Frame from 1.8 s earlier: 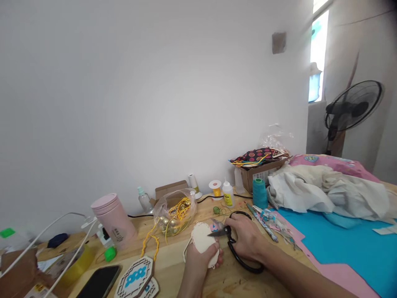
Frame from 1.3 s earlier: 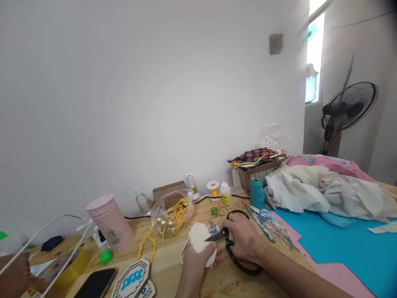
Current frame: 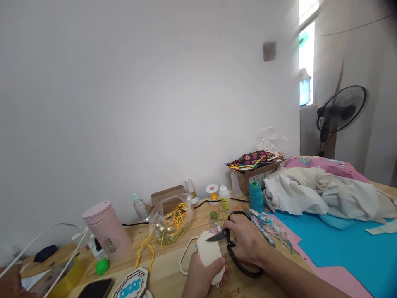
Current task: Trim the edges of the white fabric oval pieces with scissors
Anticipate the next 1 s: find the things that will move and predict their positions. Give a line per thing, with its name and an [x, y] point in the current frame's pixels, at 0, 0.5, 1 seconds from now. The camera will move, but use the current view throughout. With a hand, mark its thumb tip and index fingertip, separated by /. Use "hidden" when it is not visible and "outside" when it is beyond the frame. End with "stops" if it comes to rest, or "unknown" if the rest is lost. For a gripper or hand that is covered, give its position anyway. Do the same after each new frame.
black-handled scissors: [227, 236] [243, 209] [225, 232]
white fabric oval piece: [210, 253] [223, 262] [241, 284]
left hand: [227, 254]/[223, 258] [230, 255]/[226, 262] [215, 241]/[213, 234]
right hand: [232, 240]/[227, 233] [239, 208]/[236, 200] [228, 236]/[220, 226]

